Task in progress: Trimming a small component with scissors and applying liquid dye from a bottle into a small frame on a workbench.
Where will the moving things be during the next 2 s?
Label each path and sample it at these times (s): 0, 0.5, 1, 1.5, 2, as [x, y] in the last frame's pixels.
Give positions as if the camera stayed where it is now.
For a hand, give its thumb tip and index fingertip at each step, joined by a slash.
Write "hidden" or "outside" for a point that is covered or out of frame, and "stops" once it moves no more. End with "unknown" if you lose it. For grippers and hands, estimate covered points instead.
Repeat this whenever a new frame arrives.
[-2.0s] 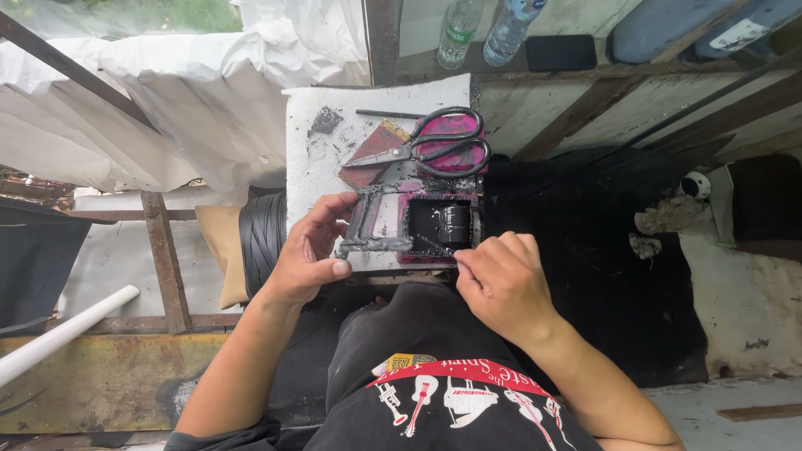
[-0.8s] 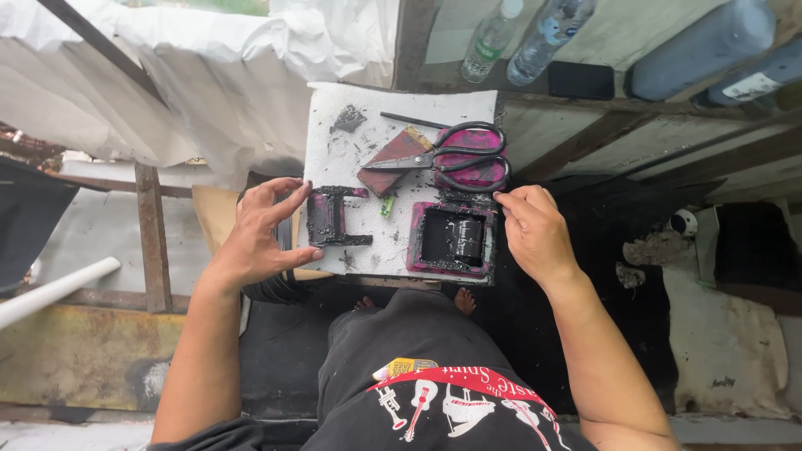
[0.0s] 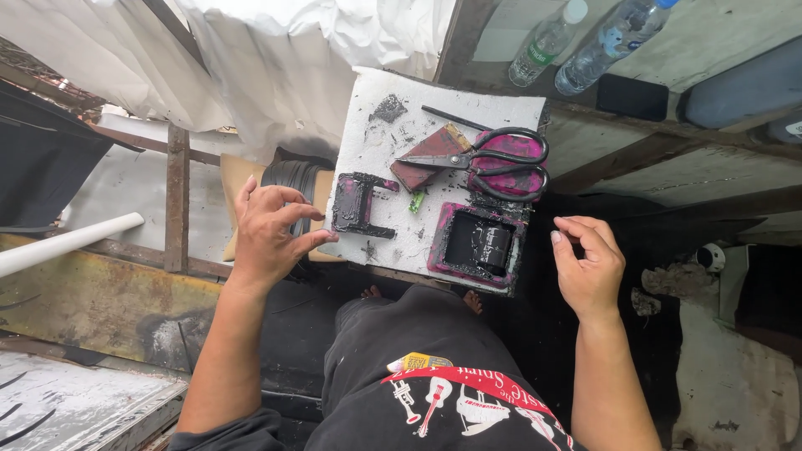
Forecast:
left hand: [336, 237]/[318, 219] [363, 281]/[340, 237] [372, 269]/[356, 251] [376, 266]/[363, 232] [339, 257]/[335, 235]
right hand: [559, 231]/[557, 220] [605, 257]/[546, 242] [591, 280]/[549, 272] [586, 292]/[560, 285] [588, 294]/[568, 287]

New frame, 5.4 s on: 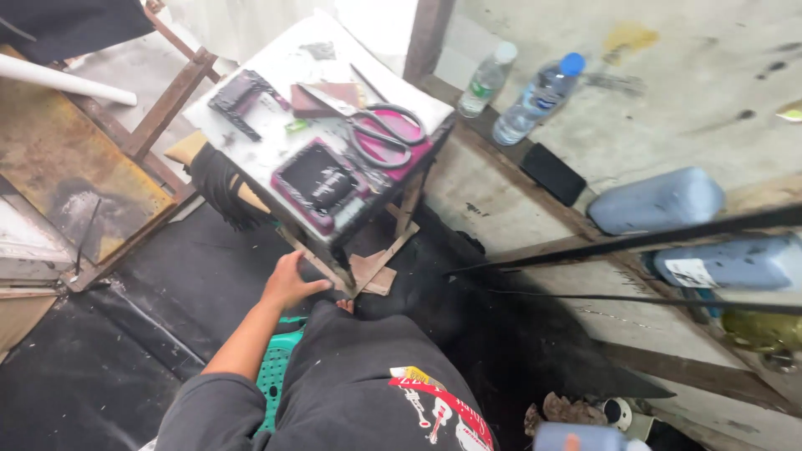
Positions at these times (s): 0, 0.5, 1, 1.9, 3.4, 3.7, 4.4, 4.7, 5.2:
blue-grey dye bottle: hidden [488, 379] [460, 350] [407, 297] [358, 230] [354, 227] [356, 226] [356, 215] [354, 209]
white dye bottle cap: hidden [513, 371] [474, 331] [391, 273] [313, 182] [310, 178] [305, 169] [297, 159] [297, 151]
left hand: [327, 287]/[302, 253] [341, 268]/[316, 255] [317, 310]/[314, 291] [356, 293]/[410, 257] [290, 196]/[324, 162] [294, 197]/[316, 154] [291, 187]/[311, 147] [297, 142]/[294, 135] [286, 153]/[296, 134]

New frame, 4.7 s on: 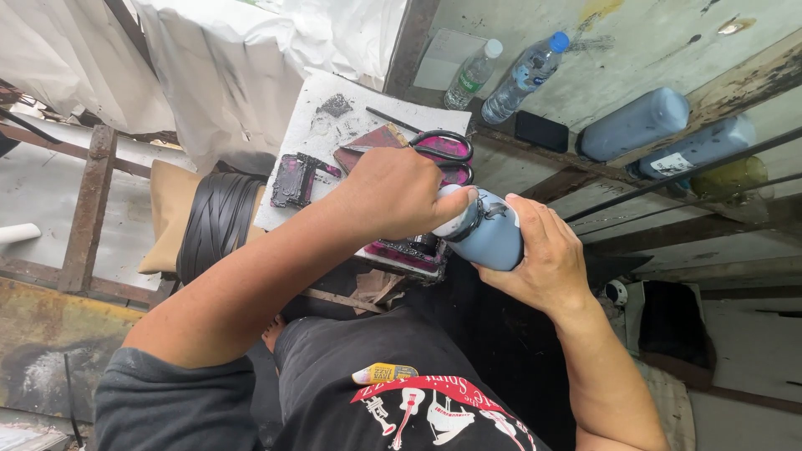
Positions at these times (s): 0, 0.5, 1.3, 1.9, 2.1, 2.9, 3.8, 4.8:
blue-grey dye bottle: [489, 234] [484, 230] [516, 203] [511, 191] [508, 189] [498, 186] [509, 182] [500, 193]
white dye bottle cap: [455, 210] [447, 204] [387, 186] [376, 187] [375, 186] [382, 184] stops
left hand: [467, 197]/[424, 192] [451, 210]/[426, 191] [385, 184]/[376, 173] [372, 187]/[366, 170] [373, 187]/[366, 167] [383, 190]/[377, 178] stops
right hand: [476, 262]/[508, 199] [472, 261]/[502, 196] [493, 225]/[488, 178] [502, 217]/[467, 178] [506, 218]/[464, 180] [487, 195]/[458, 176] [496, 196]/[471, 169] [489, 208]/[464, 181]

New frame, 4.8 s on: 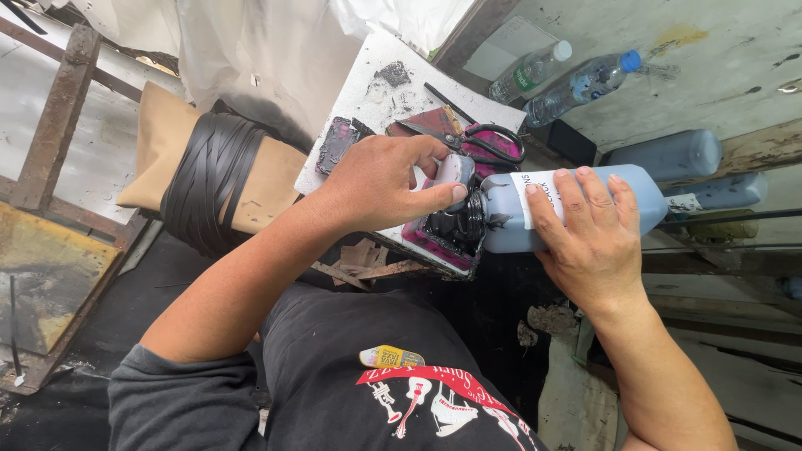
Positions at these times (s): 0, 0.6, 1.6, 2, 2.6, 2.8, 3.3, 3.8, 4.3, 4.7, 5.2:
blue-grey dye bottle: [564, 208] [519, 225] [520, 227] [519, 221] [519, 234] [519, 233] [511, 234] [524, 229] stops
white dye bottle cap: [454, 178] [466, 185] [481, 184] [475, 191] [460, 178] [459, 179] [465, 185] [459, 185] [466, 178] [466, 180] [457, 183]
left hand: [460, 189]/[447, 164] [471, 203]/[459, 156] [488, 204]/[475, 158] [480, 211]/[466, 165] [475, 196]/[437, 166] [476, 196]/[435, 169] [480, 204]/[441, 178] [465, 215]/[445, 169] [472, 208]/[455, 162] [473, 208]/[454, 166] [462, 209]/[446, 168]
right hand: [542, 220]/[532, 189] [516, 257]/[546, 198] [506, 258]/[549, 199] [505, 254]/[550, 196] [502, 268]/[552, 209] [502, 267]/[552, 208] [495, 269]/[541, 209] [503, 275]/[547, 206] [501, 283]/[538, 209] [503, 277]/[542, 207] [503, 276]/[544, 205]

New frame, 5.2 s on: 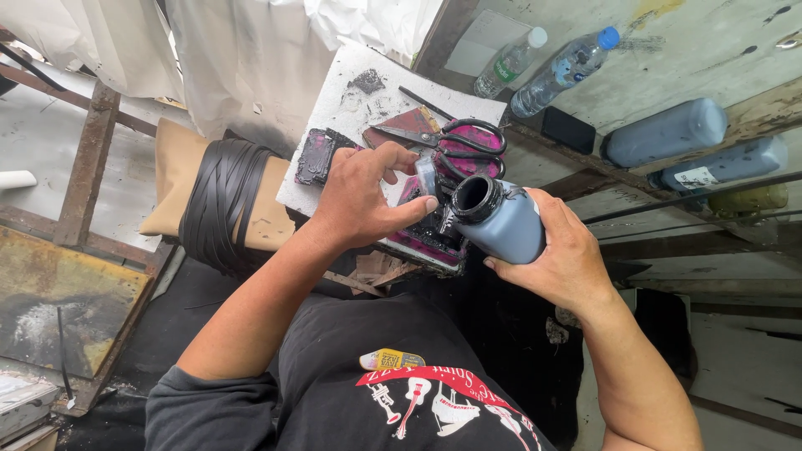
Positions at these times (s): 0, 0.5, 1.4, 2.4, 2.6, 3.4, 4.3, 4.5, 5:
blue-grey dye bottle: [504, 222] [502, 226] [498, 227] [515, 244] [517, 244] [508, 236] [511, 243] stops
white dye bottle cap: [426, 177] [432, 175] [468, 201] [508, 216] [509, 213] [496, 209] [501, 216] stops
left hand: [432, 202]/[416, 164] [437, 201]/[415, 163] [478, 218]/[473, 174] [491, 251]/[529, 204] [502, 230]/[530, 187] [496, 227]/[506, 185] [498, 239]/[507, 191] [495, 245]/[506, 198] [498, 245]/[519, 204]
right hand: [488, 265]/[521, 191] [486, 268]/[521, 195] [486, 265]/[522, 196] [494, 275]/[537, 211] [497, 275]/[542, 211] [490, 268]/[533, 203] [491, 277]/[533, 211] stops

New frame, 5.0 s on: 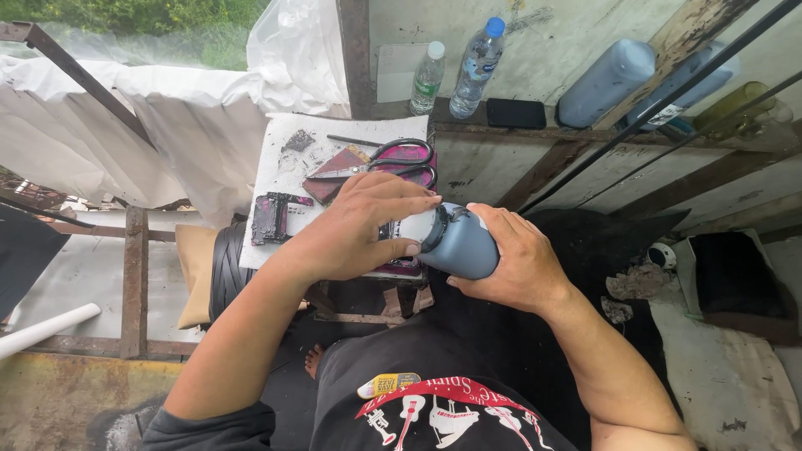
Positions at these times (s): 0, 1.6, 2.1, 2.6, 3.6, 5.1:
blue-grey dye bottle: [460, 243] outside outside outside hidden hidden
white dye bottle cap: [421, 227] outside outside hidden hidden hidden
clear water bottle with blue cap: [476, 69] [476, 69] [476, 69] [476, 69] [476, 69] [460, 208]
right hand: [452, 280]/[467, 208] outside outside [762, 156]/[778, 160] [466, 92]/[509, 69] [462, 229]/[425, 191]

